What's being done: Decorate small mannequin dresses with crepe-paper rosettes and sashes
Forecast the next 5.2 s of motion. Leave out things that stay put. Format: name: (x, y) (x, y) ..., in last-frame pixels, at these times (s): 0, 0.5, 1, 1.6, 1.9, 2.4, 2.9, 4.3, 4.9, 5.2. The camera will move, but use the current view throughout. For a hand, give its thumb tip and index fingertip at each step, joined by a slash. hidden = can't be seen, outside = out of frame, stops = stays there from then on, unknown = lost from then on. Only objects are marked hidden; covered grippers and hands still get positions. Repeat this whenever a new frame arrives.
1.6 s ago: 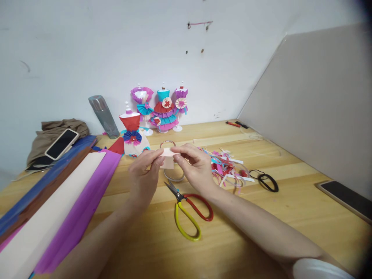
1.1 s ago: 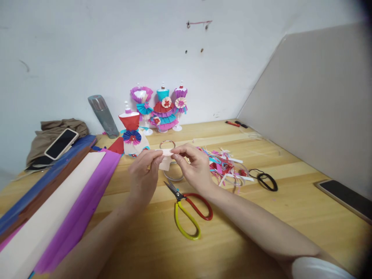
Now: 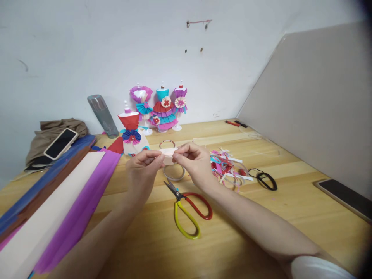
left hand: (164, 155)/(162, 155) (162, 155)/(163, 149) (159, 154)/(165, 153) (159, 153)/(163, 156) (160, 153)/(163, 154) (160, 153)/(161, 154) (162, 154)/(161, 153) (171, 161)/(164, 159) (169, 159)/(165, 161) (172, 162)/(166, 162)
right hand: (172, 155)/(176, 156) (173, 155)/(169, 153) (174, 153)/(167, 153) (174, 152)/(170, 154) (174, 152)/(172, 153) (172, 152)/(173, 153) (174, 154)/(176, 156) (174, 155)/(174, 157) (172, 162)/(168, 153) (170, 162)/(166, 160)

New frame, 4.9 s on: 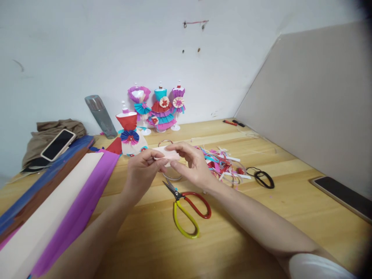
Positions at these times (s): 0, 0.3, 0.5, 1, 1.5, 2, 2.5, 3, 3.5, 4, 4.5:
cream crepe-paper strip: (167, 155) (167, 154) (168, 154) (167, 155) (162, 148) (165, 150) (167, 148) (166, 149) stops
right hand: (170, 162)/(166, 153) (169, 162)/(164, 160) (170, 163)/(164, 158) (169, 157)/(168, 150) (166, 164)/(167, 156) (169, 159)/(170, 160) (171, 156)/(172, 158) (171, 156)/(171, 159) (166, 161)/(166, 155) (167, 165)/(170, 165) (176, 159)/(168, 159)

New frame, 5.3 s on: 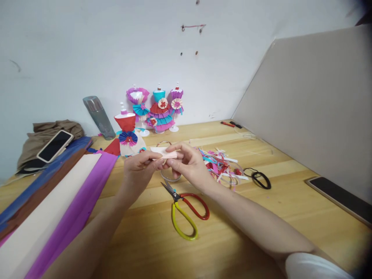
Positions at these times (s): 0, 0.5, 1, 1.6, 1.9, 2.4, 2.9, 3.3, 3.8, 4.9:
left hand: (163, 160)/(164, 162) (165, 160)/(164, 160) (161, 156)/(161, 152) (161, 156)/(157, 155) (163, 157)/(156, 157) (161, 158)/(159, 154) (166, 161)/(161, 150) (166, 160)/(159, 155) (163, 159)/(158, 158) (167, 161)/(158, 160)
right hand: (165, 161)/(167, 152) (166, 159)/(170, 158) (168, 155)/(170, 154) (168, 156)/(172, 155) (168, 156)/(174, 157) (169, 156)/(169, 155) (170, 155)/(168, 151) (170, 156)/(168, 153) (168, 159)/(168, 157) (168, 159)/(170, 159)

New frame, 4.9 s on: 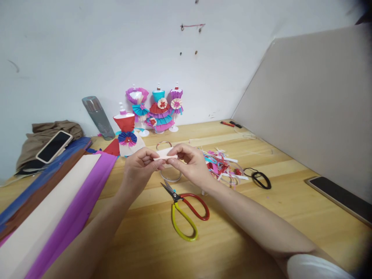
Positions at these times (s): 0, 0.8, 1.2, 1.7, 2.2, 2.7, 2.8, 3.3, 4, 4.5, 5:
left hand: (167, 161)/(158, 160) (164, 160)/(160, 159) (164, 160)/(160, 161) (164, 159)/(161, 162) (161, 160)/(160, 155) (150, 154)/(154, 147) (150, 154)/(153, 147) (158, 158)/(159, 151) (157, 156)/(154, 148) (160, 158)/(158, 151) (161, 159)/(160, 152)
right hand: (167, 159)/(170, 159) (169, 157)/(172, 157) (169, 158)/(174, 159) (169, 158)/(173, 158) (169, 159)/(166, 155) (170, 156)/(169, 152) (169, 159)/(170, 148) (165, 163)/(168, 154) (162, 164)/(166, 147) (163, 163)/(166, 150) (165, 162)/(165, 158)

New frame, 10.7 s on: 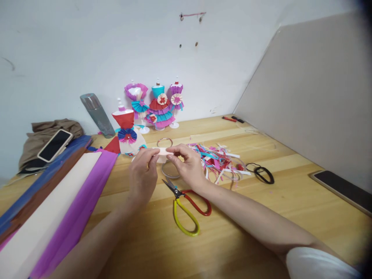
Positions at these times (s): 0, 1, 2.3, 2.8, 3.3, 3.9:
right hand: (168, 155)/(165, 152) (169, 154)/(168, 155) (168, 155)/(172, 156) (167, 155)/(171, 155) (168, 154)/(169, 152) (169, 153)/(165, 150)

